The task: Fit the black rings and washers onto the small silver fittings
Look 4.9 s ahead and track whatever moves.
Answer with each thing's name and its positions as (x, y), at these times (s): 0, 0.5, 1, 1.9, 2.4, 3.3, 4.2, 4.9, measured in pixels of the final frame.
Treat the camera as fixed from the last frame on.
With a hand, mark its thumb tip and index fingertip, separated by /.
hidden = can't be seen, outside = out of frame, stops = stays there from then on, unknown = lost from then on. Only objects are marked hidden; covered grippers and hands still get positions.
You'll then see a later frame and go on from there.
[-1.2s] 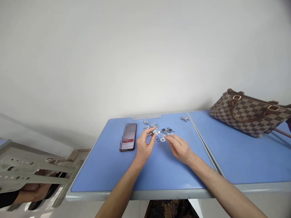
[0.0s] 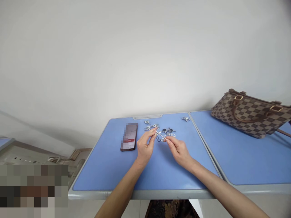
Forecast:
small silver metal fitting: (157, 132) (158, 132) (160, 134) (161, 134) (159, 133) (160, 136) (162, 139) (165, 147)
thin silver metal pin: (163, 136) (164, 136) (166, 137) (166, 137) (165, 135) (169, 127) (168, 138) hidden
left hand: (155, 136)/(157, 133) (157, 135)/(157, 131) (158, 137)/(160, 132) (158, 137)/(161, 132) (158, 135)/(160, 130) (158, 133)/(162, 135) (166, 142)/(166, 139) (167, 151)/(168, 147)
right hand: (168, 141)/(163, 142) (166, 140)/(167, 140) (169, 142)/(165, 139) (169, 140)/(165, 141) (168, 138)/(166, 138) (173, 132)/(170, 128) (168, 139)/(166, 138) (168, 138)/(169, 138)

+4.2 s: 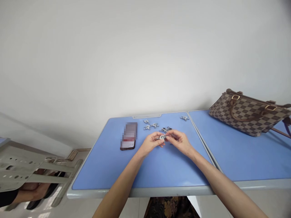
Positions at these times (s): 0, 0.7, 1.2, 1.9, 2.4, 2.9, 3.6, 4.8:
small silver metal fitting: (162, 138) (165, 145) (165, 146) (165, 146) (166, 145) (166, 142) (165, 145) (164, 145)
thin silver metal pin: (167, 137) hidden hidden hidden hidden (177, 131) (174, 132) (167, 136)
left hand: (165, 141)/(165, 138) (166, 150)/(167, 145) (166, 149)/(167, 147) (167, 148)/(168, 148) (167, 148)/(168, 146) (165, 143)/(168, 142) (166, 146)/(168, 144) (166, 149)/(165, 145)
right hand: (168, 137)/(166, 136) (168, 137)/(168, 137) (167, 140)/(166, 139) (166, 140)/(162, 138) (167, 137)/(164, 134) (177, 127)/(175, 124) (175, 130)/(173, 126) (169, 138)/(164, 132)

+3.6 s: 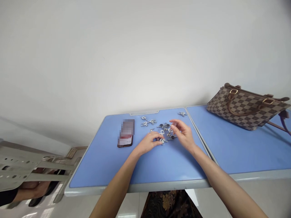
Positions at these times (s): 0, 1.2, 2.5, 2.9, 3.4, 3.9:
thin silver metal pin: (171, 128) (164, 133) hidden hidden hidden hidden
right hand: (172, 126)/(170, 123) (166, 134)/(161, 129) (164, 136)/(157, 132) (164, 139)/(158, 132) (167, 135)/(158, 129) (165, 137)/(160, 133)

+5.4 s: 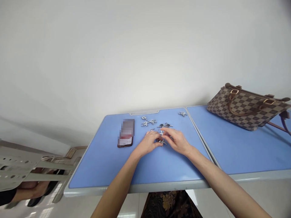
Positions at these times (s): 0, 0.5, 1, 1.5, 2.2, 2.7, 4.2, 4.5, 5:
small silver metal fitting: (162, 142) (162, 142) (162, 142) (162, 142) (161, 136) stops
thin silver metal pin: hidden hidden hidden hidden (170, 131) (164, 134) (167, 136) (167, 136) hidden
left hand: (163, 145)/(162, 143) (163, 145)/(162, 142) (163, 144)/(163, 142) (163, 144)/(163, 142) (161, 137)/(162, 136) (160, 137)/(162, 134) (157, 139)/(161, 137) (157, 139)/(161, 137) (159, 137)/(164, 132)
right hand: (165, 136)/(160, 130) (165, 136)/(161, 134) (166, 135)/(164, 135) (165, 133)/(165, 134) (171, 125)/(171, 129) (164, 135)/(162, 133) (163, 139)/(168, 143) (163, 139)/(167, 143) (164, 137)/(164, 141)

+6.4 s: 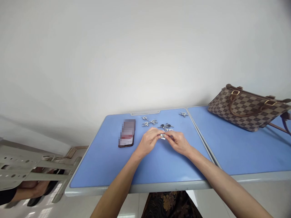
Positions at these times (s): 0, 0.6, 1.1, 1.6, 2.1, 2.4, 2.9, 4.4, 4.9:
small silver metal fitting: (163, 136) (163, 136) (162, 138) (162, 137) (164, 144) stops
thin silver metal pin: hidden hidden hidden hidden (172, 136) (170, 131) (167, 133) hidden hidden
left hand: (160, 136)/(166, 134) (161, 136)/(166, 133) (160, 135)/(163, 136) (163, 140)/(165, 137) (165, 146)/(168, 142) (164, 146)/(168, 142) (166, 148)/(165, 142) (165, 144)/(165, 142) (165, 145)/(165, 142)
right hand: (166, 136)/(163, 137) (166, 137)/(164, 136) (164, 134)/(169, 142) (165, 135)/(167, 138) (172, 126)/(170, 127) (169, 131)/(168, 125) (168, 133)/(166, 132) (169, 137)/(160, 133) (169, 136)/(160, 133)

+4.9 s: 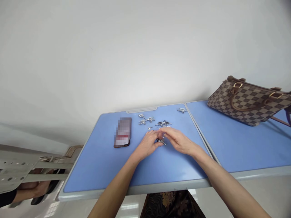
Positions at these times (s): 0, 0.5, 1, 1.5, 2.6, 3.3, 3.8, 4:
right hand: (166, 136)/(157, 132) (166, 136)/(156, 133) (162, 136)/(162, 135) (163, 136)/(157, 132) (162, 134)/(162, 136) (165, 133)/(161, 131) (164, 135)/(164, 137) (162, 136)/(164, 138)

